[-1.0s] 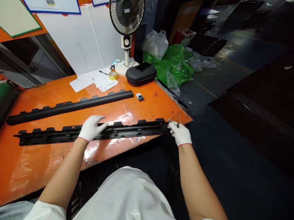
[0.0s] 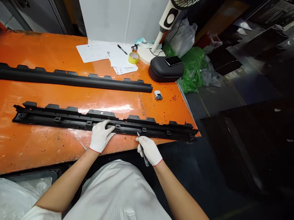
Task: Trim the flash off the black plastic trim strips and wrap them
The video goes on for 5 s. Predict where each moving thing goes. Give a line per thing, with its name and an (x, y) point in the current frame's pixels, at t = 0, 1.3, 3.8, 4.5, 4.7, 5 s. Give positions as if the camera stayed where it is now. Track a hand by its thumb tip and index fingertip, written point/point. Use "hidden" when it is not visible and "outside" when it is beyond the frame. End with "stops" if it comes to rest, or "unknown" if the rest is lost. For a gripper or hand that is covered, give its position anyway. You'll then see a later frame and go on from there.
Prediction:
black plastic trim strip: (105, 122) (105, 122) (124, 129) (125, 131) stops
utility knife: (143, 150) (140, 155) (135, 154) (108, 152) (103, 151) (104, 152)
left hand: (114, 131)/(114, 128) (113, 131)/(113, 128) (60, 122)/(37, 119) (57, 123)/(31, 119) stops
right hand: (138, 138)/(137, 143) (132, 143)/(131, 146) (128, 143)/(127, 147) (100, 142)/(100, 147) (94, 142)/(95, 148) (91, 147)/(91, 152)

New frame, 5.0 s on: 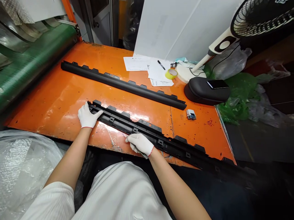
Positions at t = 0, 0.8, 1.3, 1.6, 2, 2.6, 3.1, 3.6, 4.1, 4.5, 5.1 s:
black plastic trim strip: (153, 137) (153, 137) (153, 137) (154, 138) (162, 142) (165, 145) (164, 144) (164, 144) (163, 144) (164, 145) (175, 149)
utility knife: (137, 148) (138, 141) (137, 140) (140, 138) (138, 141) (132, 147) (133, 142) (133, 140) (133, 137) (130, 136) (143, 135)
left hand: (102, 111)/(86, 103) (102, 110)/(88, 102) (102, 110)/(87, 102) (101, 110)/(88, 102) (105, 114)/(96, 108) (107, 116)/(100, 109) (107, 115)/(101, 110) (107, 115)/(101, 111) (107, 115)/(101, 111) (107, 116)/(101, 112) (116, 119)/(109, 115)
right hand: (127, 140)/(126, 144) (133, 138)/(129, 133) (131, 136)/(128, 132) (135, 135)/(132, 131) (133, 137)/(129, 134) (127, 139)/(125, 141) (129, 140)/(125, 135) (129, 138)/(126, 134) (130, 137)/(127, 133) (127, 136)/(125, 132) (139, 134)/(137, 134)

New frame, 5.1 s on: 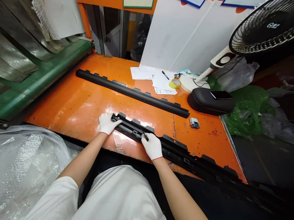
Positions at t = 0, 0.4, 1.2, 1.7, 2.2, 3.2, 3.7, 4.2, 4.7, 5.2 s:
black plastic trim strip: (176, 153) (187, 157) (182, 157) (180, 155) (180, 155) (181, 155) (180, 154) (180, 155) (173, 154) (140, 140)
utility knife: (146, 137) (154, 138) (120, 142) (119, 139) (118, 139) (117, 139) (118, 140) (114, 145) (149, 176) (152, 184)
left hand: (121, 120)/(115, 116) (123, 121)/(123, 118) (119, 122)/(121, 120) (118, 121)/(121, 119) (118, 121)/(121, 119) (118, 121)/(121, 119) (118, 121)/(121, 120) (118, 121)/(121, 119) (121, 129)/(120, 123) unknown
right hand: (142, 135)/(140, 136) (151, 138)/(150, 134) (116, 133)/(117, 136) (115, 131)/(115, 134) unknown

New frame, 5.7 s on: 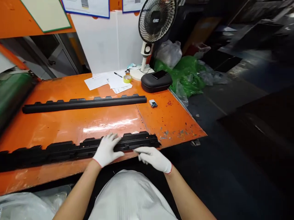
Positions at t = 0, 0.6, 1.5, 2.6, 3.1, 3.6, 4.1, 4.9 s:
black plastic trim strip: (80, 151) (83, 150) (95, 149) (95, 149) (95, 149) (95, 149) (89, 152) (90, 151)
black plastic trim strip: (86, 104) (86, 104) (94, 102) (97, 108) (97, 108) (99, 116) (93, 121) (81, 134)
utility knife: (146, 155) (165, 137) (167, 130) (166, 129) (167, 130) (165, 131) (158, 129) (159, 153)
left hand: (120, 151)/(119, 138) (130, 152)/(130, 138) (121, 109)/(119, 100) (97, 113)/(97, 99) (96, 114)/(97, 98) (99, 108)/(98, 109) (83, 134)/(90, 134) (82, 133)/(89, 129)
right hand: (140, 154)/(134, 152) (162, 135)/(157, 133) (166, 127)/(163, 125) (164, 127)/(163, 126) (164, 127)/(163, 127) (161, 129)/(162, 129) (147, 122)/(156, 125) (147, 140)/(161, 149)

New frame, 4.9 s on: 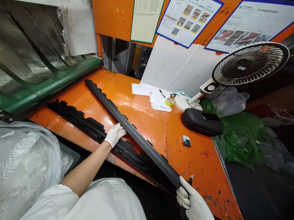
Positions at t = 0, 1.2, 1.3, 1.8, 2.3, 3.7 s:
black plastic trim strip: (113, 141) (117, 136) (118, 135) (125, 143) (122, 139) (119, 133)
black plastic trim strip: (126, 125) (132, 121) (134, 121) (132, 120) (131, 120) (137, 124)
utility knife: (186, 197) (199, 194) (200, 187) (196, 176) (185, 169) (202, 179)
left hand: (122, 123)/(125, 123) (135, 142)/(130, 137) (135, 142)/(130, 138) (143, 149)/(133, 148) (115, 139)/(120, 127) (114, 130)/(115, 132)
right hand: (179, 174)/(188, 195) (191, 172)/(200, 182) (193, 164)/(202, 179) (184, 154)/(195, 169) (177, 155)/(184, 166) (191, 170)/(206, 189)

